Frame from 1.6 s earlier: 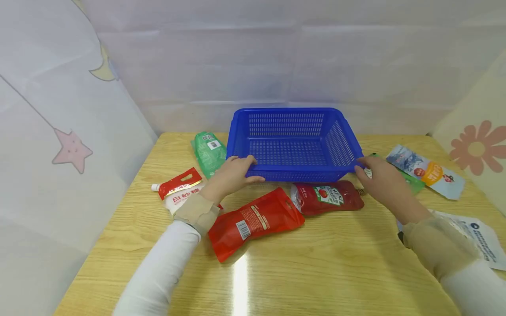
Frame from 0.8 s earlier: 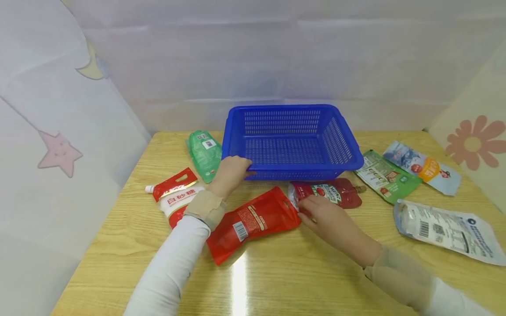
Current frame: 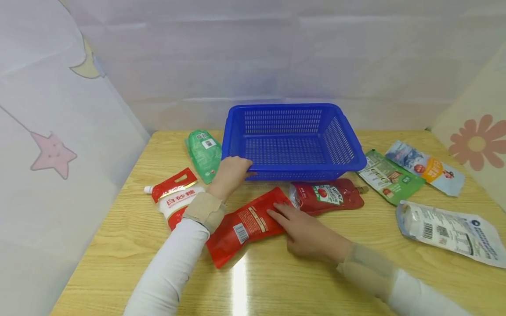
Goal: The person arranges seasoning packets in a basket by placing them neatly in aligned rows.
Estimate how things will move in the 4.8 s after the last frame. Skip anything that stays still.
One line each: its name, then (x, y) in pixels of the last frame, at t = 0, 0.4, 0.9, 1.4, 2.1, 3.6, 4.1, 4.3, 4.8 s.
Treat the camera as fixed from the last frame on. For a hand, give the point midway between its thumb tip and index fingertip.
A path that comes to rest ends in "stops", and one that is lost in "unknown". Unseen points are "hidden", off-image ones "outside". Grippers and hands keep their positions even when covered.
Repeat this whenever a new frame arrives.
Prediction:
red dried chili pouch with clear window: (253, 224) (253, 223) (252, 222) (252, 223) (253, 219) (296, 192) (315, 179) stops
left hand: (258, 172) (259, 172) (259, 172) (258, 172) (258, 172) (256, 172) (263, 167) (261, 158) (278, 176)
right hand: (283, 223) (277, 221) (279, 217) (276, 218) (284, 212) (329, 185) (352, 180) (354, 179) (351, 175)

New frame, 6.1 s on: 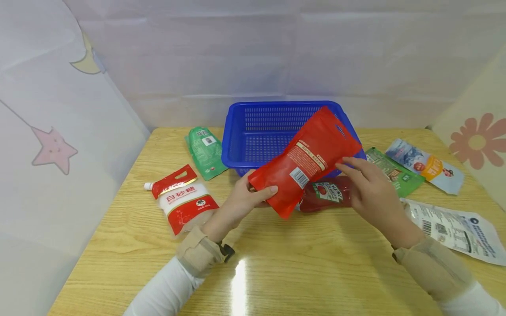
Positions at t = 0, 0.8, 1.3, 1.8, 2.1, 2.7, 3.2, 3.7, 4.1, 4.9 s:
red dried chili pouch with clear window: (307, 160) (318, 161) (331, 161) (340, 171) (343, 169) (357, 163) (368, 158) (368, 132) (357, 117) (339, 124)
left hand: (279, 182) (289, 185) (300, 192) (310, 194) (312, 195) (273, 152) (266, 168) (261, 171) stops
right hand: (351, 174) (345, 168) (352, 158) (348, 160) (354, 160) unknown

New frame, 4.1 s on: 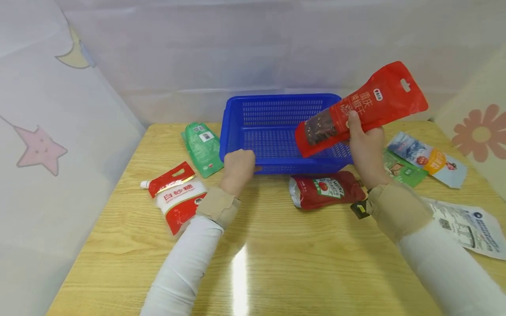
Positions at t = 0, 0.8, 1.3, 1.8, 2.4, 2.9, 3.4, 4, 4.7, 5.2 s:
red dried chili pouch with clear window: (361, 111) (341, 119) (348, 118) (343, 118) (340, 117) stops
right hand: (361, 107) (345, 122) (352, 120) (348, 121) (343, 129) (342, 131) (342, 131) (343, 125) (363, 115) (312, 153)

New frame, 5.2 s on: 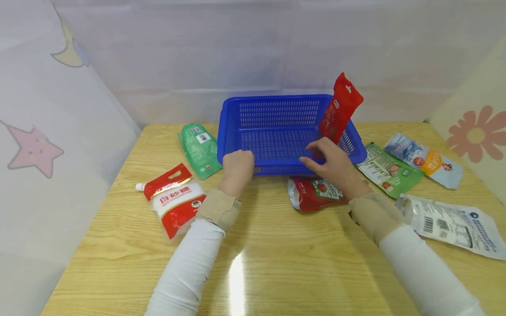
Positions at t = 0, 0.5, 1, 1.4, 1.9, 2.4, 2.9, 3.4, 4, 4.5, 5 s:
left hand: (260, 169) (259, 170) (258, 169) (262, 167) (219, 179) (181, 204) (171, 208) (174, 201) (177, 197) stops
right hand: (311, 154) (311, 171) stops

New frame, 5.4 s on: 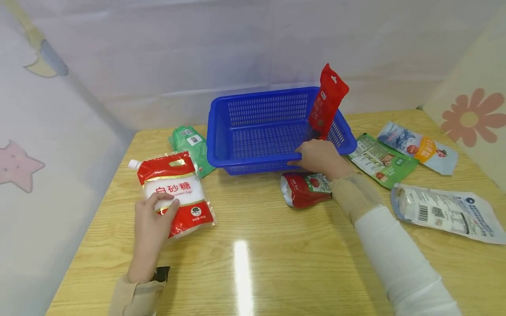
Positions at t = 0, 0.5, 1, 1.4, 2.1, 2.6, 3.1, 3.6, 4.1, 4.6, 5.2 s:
red and white spouted sugar pouch: (176, 193) (179, 184) (191, 184) (212, 184) (255, 198) (265, 195) (281, 185) (304, 173) (312, 170) (318, 140) (303, 92)
left hand: (179, 201) (182, 198) (194, 199) (211, 199) (240, 204) (247, 187) (241, 171) (245, 159) (252, 163) stops
right hand: (303, 167) (303, 166) (293, 158) (277, 159) (269, 190) (279, 191) (297, 181) (319, 172) (327, 167) (328, 140) (312, 96)

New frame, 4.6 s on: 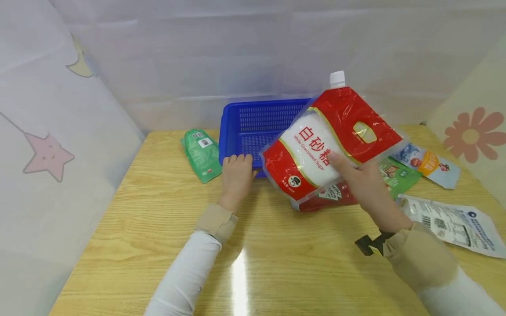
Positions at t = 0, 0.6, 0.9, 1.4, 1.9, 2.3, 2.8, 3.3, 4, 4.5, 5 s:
red and white spouted sugar pouch: (328, 145) (316, 101) (313, 109) (316, 121) (318, 124) (314, 126) stops
right hand: (337, 146) (322, 106) (321, 113) (327, 124) (331, 128) (327, 131) (324, 144) stops

